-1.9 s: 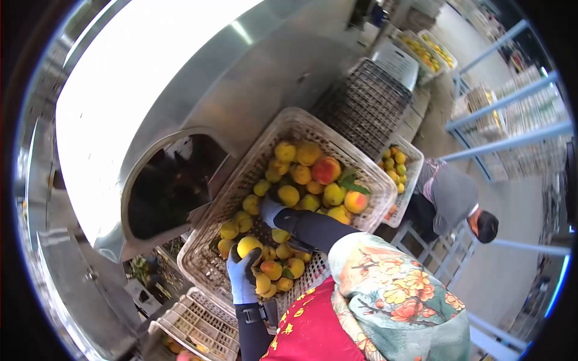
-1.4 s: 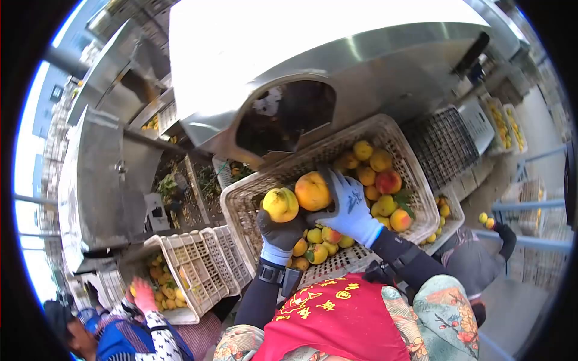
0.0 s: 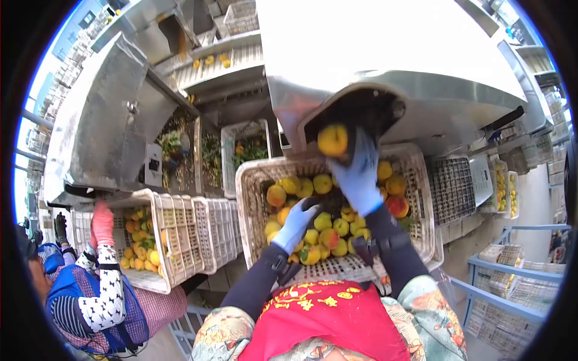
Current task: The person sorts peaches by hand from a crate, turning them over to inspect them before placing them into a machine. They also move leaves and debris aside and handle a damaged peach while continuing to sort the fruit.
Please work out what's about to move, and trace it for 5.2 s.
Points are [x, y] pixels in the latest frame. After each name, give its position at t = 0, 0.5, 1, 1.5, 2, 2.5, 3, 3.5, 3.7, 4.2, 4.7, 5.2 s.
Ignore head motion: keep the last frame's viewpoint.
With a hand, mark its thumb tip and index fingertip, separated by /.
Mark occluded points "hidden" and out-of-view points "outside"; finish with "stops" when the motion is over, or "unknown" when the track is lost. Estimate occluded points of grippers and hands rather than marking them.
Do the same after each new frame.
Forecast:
red and yellow peach: hidden hidden [342, 182] [341, 139] hidden hidden hidden hidden hidden hidden hidden hidden
yellow peach: hidden hidden [328, 215] [332, 191] [317, 193] [340, 154] hidden hidden hidden hidden hidden hidden
yellow-green peach with stem: hidden hidden hidden hidden hidden hidden hidden [335, 190] [337, 173] hidden hidden hidden
small orange peach: hidden hidden hidden hidden hidden hidden hidden [320, 211] [319, 197] [315, 183] [321, 175] [334, 176]
left hand: [318, 206]/[317, 197] [336, 222]/[326, 210] [329, 193]/[342, 190] [316, 165]/[334, 156] [293, 166]/[324, 171] [321, 199]/[321, 189] [321, 220]/[323, 213] [318, 189]/[327, 190] [325, 190]/[328, 175] [304, 181]/[313, 165] [302, 170]/[324, 163] [315, 176]/[331, 157]
right hand: [325, 155]/[351, 121] [351, 210]/[346, 190] [344, 192]/[344, 163] [327, 157]/[360, 116] [326, 127]/[361, 96] [321, 168]/[355, 125] [344, 209]/[335, 196] [331, 208]/[342, 172] [324, 194]/[350, 152] [321, 112]/[353, 91] [317, 200]/[332, 157] [321, 196]/[351, 153]

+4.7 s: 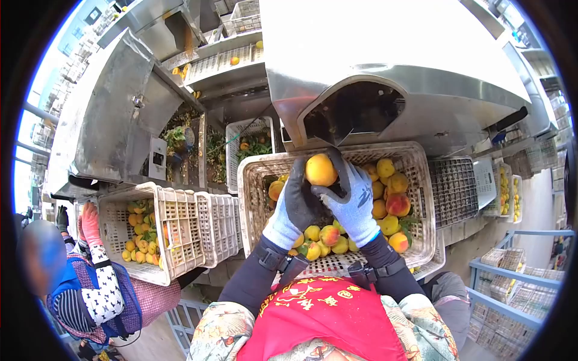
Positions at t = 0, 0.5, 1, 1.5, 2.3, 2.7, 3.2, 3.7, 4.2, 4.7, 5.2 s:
small orange peach: [321, 170] [334, 171] hidden hidden hidden hidden hidden hidden hidden hidden hidden
yellow peach with red blush: [330, 236] [330, 236] [325, 225] [319, 213] [304, 184] [304, 172] [317, 171] [337, 135] hidden hidden hidden
yellow-green peach: hidden hidden [342, 222] [344, 205] [347, 148] hidden hidden hidden hidden hidden hidden
left hand: [302, 163]/[325, 158] [315, 170]/[332, 152] [334, 232]/[330, 217] [323, 210]/[319, 208] [291, 190]/[300, 164] [279, 166]/[300, 155] [295, 172]/[314, 160] [297, 180]/[308, 177] [305, 192]/[285, 175] [310, 177]/[300, 177] [283, 190]/[314, 164]
right hand: [316, 194]/[333, 152] [321, 190]/[351, 148] [339, 131]/[348, 110] [335, 226]/[331, 204] [333, 164]/[367, 130] [323, 129]/[351, 96] [313, 201]/[341, 150] [325, 151]/[361, 118] [334, 191]/[341, 182] [326, 183]/[328, 174] [319, 206]/[348, 152]

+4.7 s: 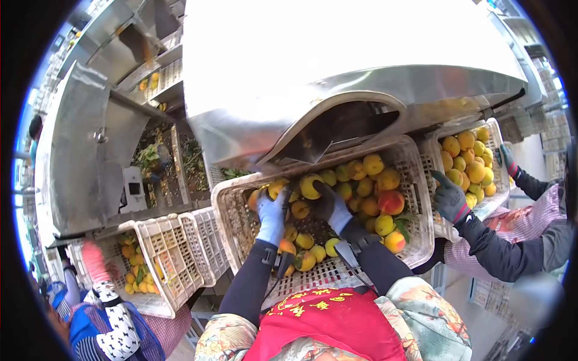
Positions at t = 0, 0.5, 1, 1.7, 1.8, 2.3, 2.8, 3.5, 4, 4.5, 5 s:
yellow creased peach: [279, 190] [270, 219] [274, 211] [295, 203] [297, 208] [300, 128] hidden hidden hidden hidden hidden
blemished yellow peach: [312, 186] [313, 209] [312, 158] hidden hidden hidden hidden hidden hidden hidden hidden
orange-yellow peach: hidden hidden hidden hidden hidden hidden hidden [270, 215] [269, 215] [278, 205] [304, 193]
yellow-green creased peach: hidden hidden hidden hidden hidden [288, 196] [289, 190] [310, 204] [302, 148] hidden hidden
left hand: [291, 191]/[280, 188] [257, 240]/[289, 195] [282, 233]/[263, 184] [269, 209]/[295, 194] [268, 210]/[294, 196] [283, 203]/[271, 196] [281, 208]/[262, 191] [236, 209]/[285, 194] [258, 215]/[266, 189] [257, 199]/[279, 184] [288, 204]/[282, 185]
right hand: [310, 191]/[311, 179] [302, 242]/[328, 179] [297, 182]/[340, 138] [290, 231]/[299, 177] [291, 238]/[305, 177] [292, 146]/[320, 107] [288, 204]/[305, 180] [300, 231]/[325, 172] [290, 168]/[334, 123] [289, 225]/[288, 178] [293, 215]/[323, 163]

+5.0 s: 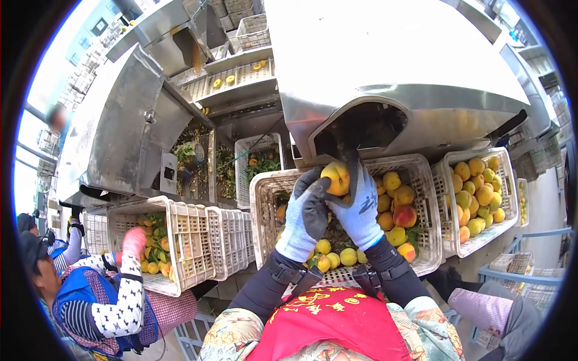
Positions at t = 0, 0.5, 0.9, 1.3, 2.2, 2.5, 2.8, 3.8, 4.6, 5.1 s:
yellow peach: hidden hidden [323, 202] [313, 186] [324, 199] [343, 196] [353, 189] hidden hidden hidden
yellow-green peach: hidden [348, 202] [337, 202] [345, 180] hidden hidden hidden hidden hidden hidden
left hand: [322, 184]/[319, 171] [329, 223]/[330, 210] [326, 203]/[321, 195] [301, 190]/[318, 177] [312, 193]/[329, 186] [318, 205]/[332, 198] [342, 190]/[340, 174] [316, 239]/[309, 220] unknown
right hand: [324, 197]/[352, 155] [347, 156]/[361, 134] [339, 213]/[342, 190] [331, 198]/[357, 160] [319, 214]/[327, 178] [345, 213]/[361, 182] [342, 212]/[372, 173] [345, 218]/[358, 189] unknown

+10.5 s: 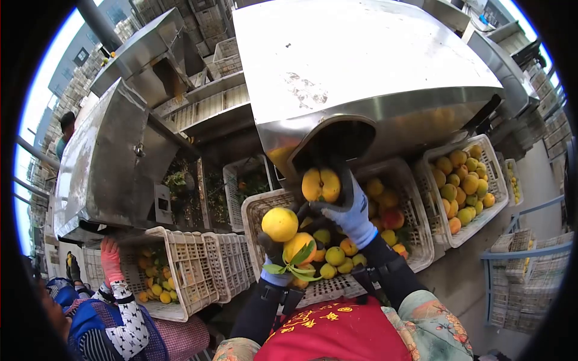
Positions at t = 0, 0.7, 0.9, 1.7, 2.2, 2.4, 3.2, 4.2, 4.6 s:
peach with leafy twig: [299, 248] [290, 241] [289, 254] [303, 232] [309, 221] [316, 209] hidden hidden hidden
lumpy yellow peach: hidden hidden hidden hidden hidden hidden hidden [288, 219] [300, 210]
small yellow-green peach: hidden hidden hidden hidden hidden hidden hidden [323, 222] [339, 205]
left hand: [253, 234]/[297, 205] [255, 214]/[296, 208] [255, 218]/[296, 212] [283, 217]/[303, 214] [295, 222]/[306, 211] [294, 219]/[306, 202] [316, 241]/[328, 230] [310, 232]/[304, 213] [288, 222]/[303, 204]
right hand: [316, 205]/[335, 165] [319, 163]/[330, 143] [289, 243]/[294, 197] [310, 158]/[320, 132] [302, 246]/[313, 199] [309, 227]/[326, 186] [343, 236]/[339, 219] [319, 241]/[335, 205] [334, 219]/[353, 190]

